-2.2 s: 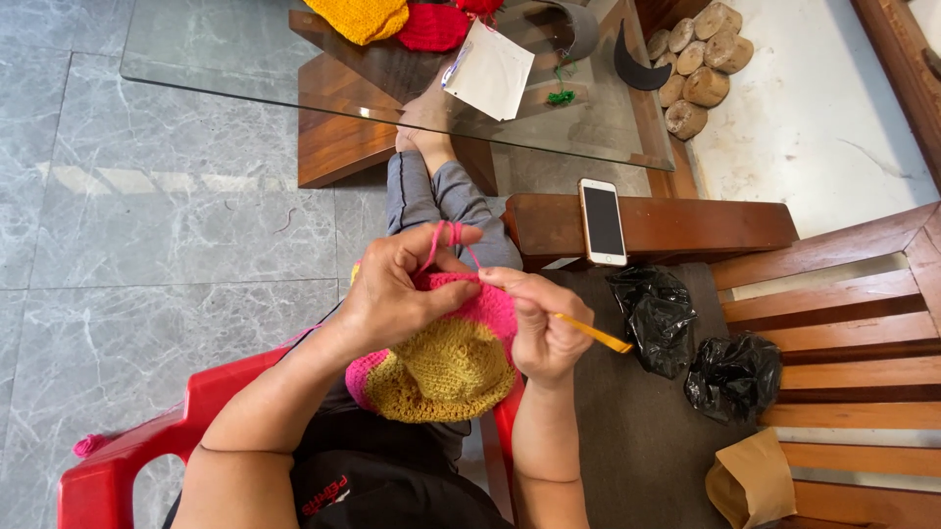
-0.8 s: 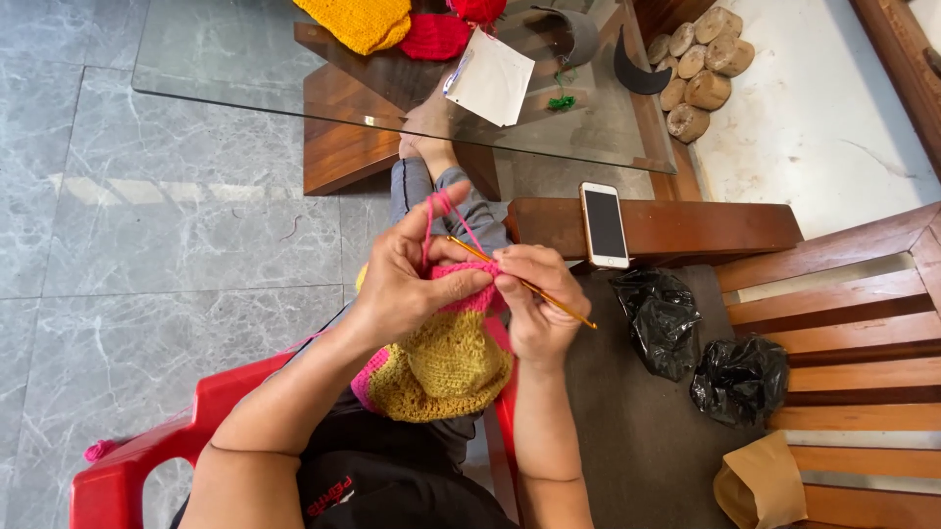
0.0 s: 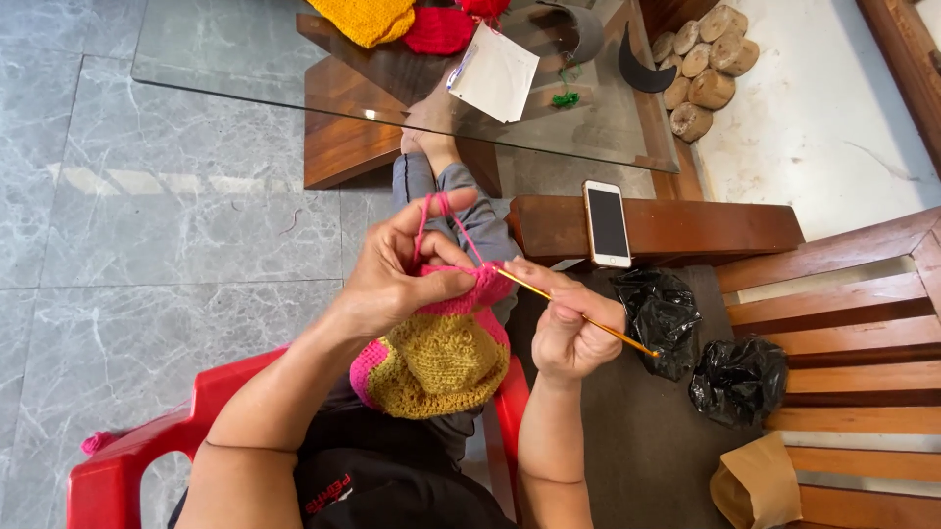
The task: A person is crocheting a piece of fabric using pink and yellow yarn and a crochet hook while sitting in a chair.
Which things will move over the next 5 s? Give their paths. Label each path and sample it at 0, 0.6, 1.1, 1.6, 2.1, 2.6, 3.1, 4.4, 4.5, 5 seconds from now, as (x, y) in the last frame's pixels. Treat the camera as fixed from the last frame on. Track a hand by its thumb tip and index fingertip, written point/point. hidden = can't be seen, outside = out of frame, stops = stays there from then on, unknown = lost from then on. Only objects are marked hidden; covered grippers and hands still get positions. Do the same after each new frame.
gold crochet hook: (573, 309) (561, 278) (546, 302) (537, 298) (557, 326) (577, 322) (580, 320) (555, 300) (566, 293) (576, 316)
left hand: (476, 287)/(466, 194) (465, 256)/(476, 239) (508, 286)/(457, 174) (503, 295)/(474, 185) (472, 282)/(466, 193) (457, 300)/(482, 233) (468, 297)/(483, 235) (493, 313)/(494, 213) (493, 309)/(495, 215) (478, 301)/(480, 231)
right hand: (573, 315)/(556, 304) (572, 284)/(550, 273) (538, 299)/(527, 285) (523, 295)/(518, 284) (547, 335)/(538, 310) (592, 331)/(563, 318) (594, 330)/(568, 318) (564, 295)/(537, 287) (585, 299)/(564, 284) (578, 314)/(559, 301)

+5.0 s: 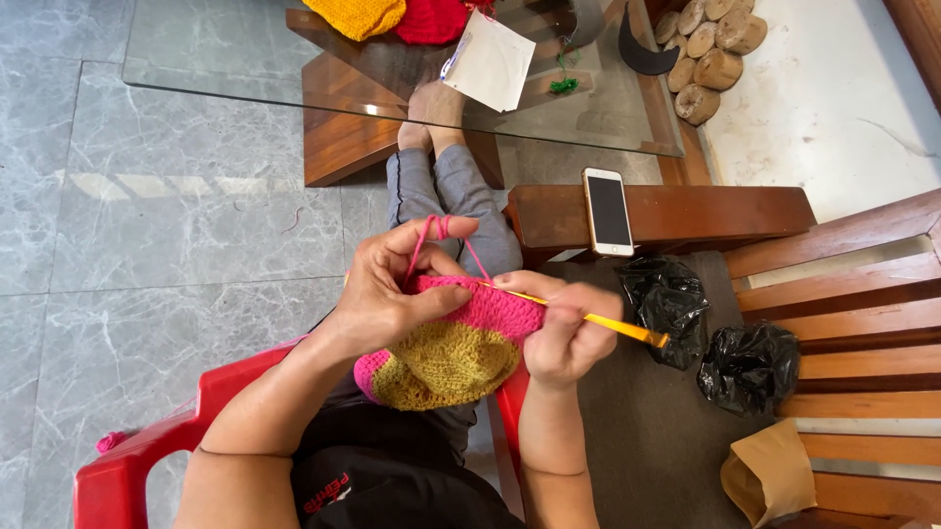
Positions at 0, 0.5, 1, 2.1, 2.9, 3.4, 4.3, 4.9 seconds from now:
gold crochet hook: (569, 310) (508, 307) (527, 287) (506, 294) (531, 291) (567, 276) (556, 326) (565, 323)
left hand: (471, 297)/(471, 225) (468, 281)/(465, 211) (482, 299)/(474, 259) (482, 294)/(462, 187) (481, 300)/(481, 228) (403, 259)/(394, 294) (465, 300)/(466, 208) (466, 308)/(483, 231)
right hand: (571, 308)/(553, 295) (490, 315)/(494, 296) (530, 294)/(508, 271) (492, 300)/(500, 291) (539, 294)/(522, 282) (589, 272)/(569, 272) (562, 341)/(547, 315) (570, 328)/(555, 314)

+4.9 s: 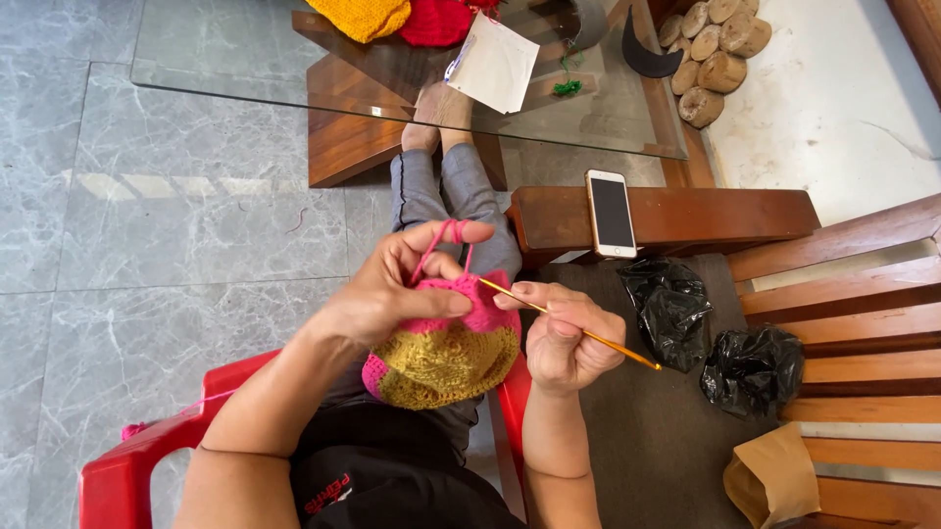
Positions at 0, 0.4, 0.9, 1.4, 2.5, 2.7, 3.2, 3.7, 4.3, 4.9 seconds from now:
gold crochet hook: (568, 322) (535, 284) (580, 273) (527, 298) (562, 320) (571, 308) (501, 332) (538, 339) (571, 288) (550, 271)
left hand: (470, 306)/(486, 229) (482, 303)/(480, 220) (413, 250)/(408, 286) (472, 302)/(449, 192) (466, 299)/(461, 229) (462, 302)/(463, 233) (466, 277)/(455, 212) (450, 286)/(440, 239) (475, 310)/(469, 276) (481, 299)/(436, 171)
right hand: (572, 326)/(557, 313) (549, 287)/(525, 278) (604, 265)/(582, 268) (501, 288)/(499, 284) (565, 327)/(547, 307) (589, 312)/(560, 307) (485, 323)/(481, 314) (541, 353)/(526, 329) (591, 285)/(567, 286) (573, 266)/(555, 266)

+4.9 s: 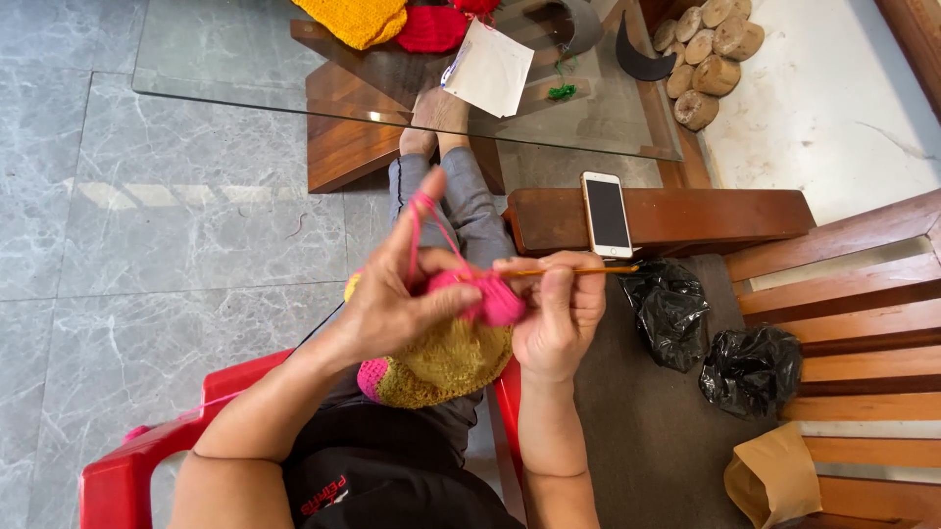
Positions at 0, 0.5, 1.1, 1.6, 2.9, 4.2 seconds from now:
gold crochet hook: (545, 272) (495, 287) (542, 326) (523, 289) (542, 329) (553, 275)
left hand: (478, 300)/(433, 175) (475, 284)/(426, 185) (453, 294)/(456, 216) (480, 308)/(481, 224) (458, 275)/(456, 214) (465, 293)/(465, 270)
right hand: (568, 267)/(550, 267) (475, 282)/(476, 273) (546, 336)/(536, 318) (536, 295)/(515, 281) (546, 346)/(536, 323) (585, 273)/(565, 271)

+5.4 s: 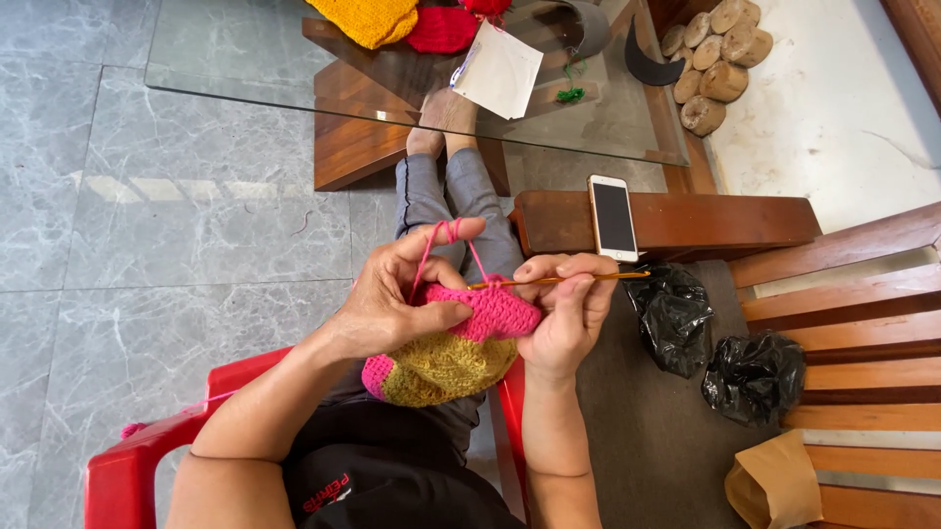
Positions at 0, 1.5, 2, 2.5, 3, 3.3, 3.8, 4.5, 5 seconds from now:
pink and yellow crochet piece: (448, 345) (444, 334) (442, 335) (442, 341) (442, 348) (443, 340) (427, 344) (366, 412) (344, 436)
gold crochet hook: (559, 279) (542, 301) (526, 308) (535, 306) (536, 316) (501, 299) (551, 333) (472, 433) (422, 451)
left hand: (470, 319)/(478, 225) (491, 297)/(447, 179) (473, 303)/(445, 184) (479, 315)/(471, 213) (482, 310)/(423, 178) (476, 304)/(443, 185) (438, 335)/(461, 218) (347, 374)/(379, 249) (343, 381)/(306, 255)
right hand: (594, 278)/(574, 276) (549, 309)/(535, 293) (531, 323)/(517, 302) (549, 315)/(528, 302) (542, 308)/(541, 306) (491, 306)/(495, 302) (572, 343)/(549, 332) (468, 456)/(458, 424) (402, 470)/(409, 444)

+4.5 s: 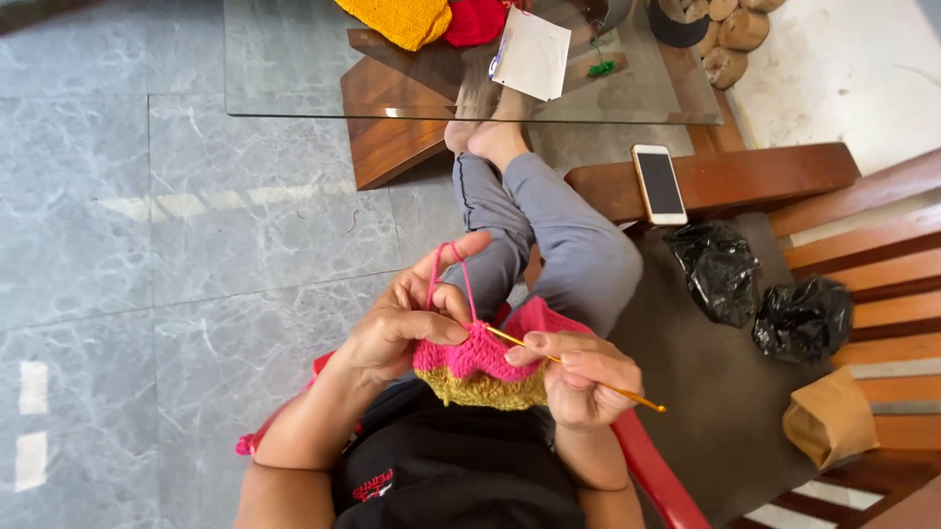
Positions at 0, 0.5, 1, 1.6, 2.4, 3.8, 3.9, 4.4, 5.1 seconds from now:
pink and yellow crochet piece: (485, 361) (472, 380) (461, 384) (459, 381) (462, 390) (446, 342) (423, 336) (486, 316) (476, 329)
gold crochet hook: (575, 369) (535, 388) (512, 362) (530, 365) (561, 387) (470, 290) (405, 254) (530, 223) (531, 259)
left hand: (464, 335)/(475, 236) (463, 339)/(427, 243) (463, 361)/(405, 240) (458, 350)/(417, 236) (444, 363)/(460, 268) (411, 288)/(417, 279) (344, 264)/(345, 258) (484, 234)/(484, 228) (485, 262)/(488, 260)
right hand: (577, 384)/(561, 365) (523, 402)/(521, 385) (514, 379)/(503, 369) (544, 383)/(533, 365) (574, 407)/(561, 389) (442, 339)/(448, 307) (452, 334)/(480, 325) (593, 291)/(599, 283) (519, 259)/(513, 238)

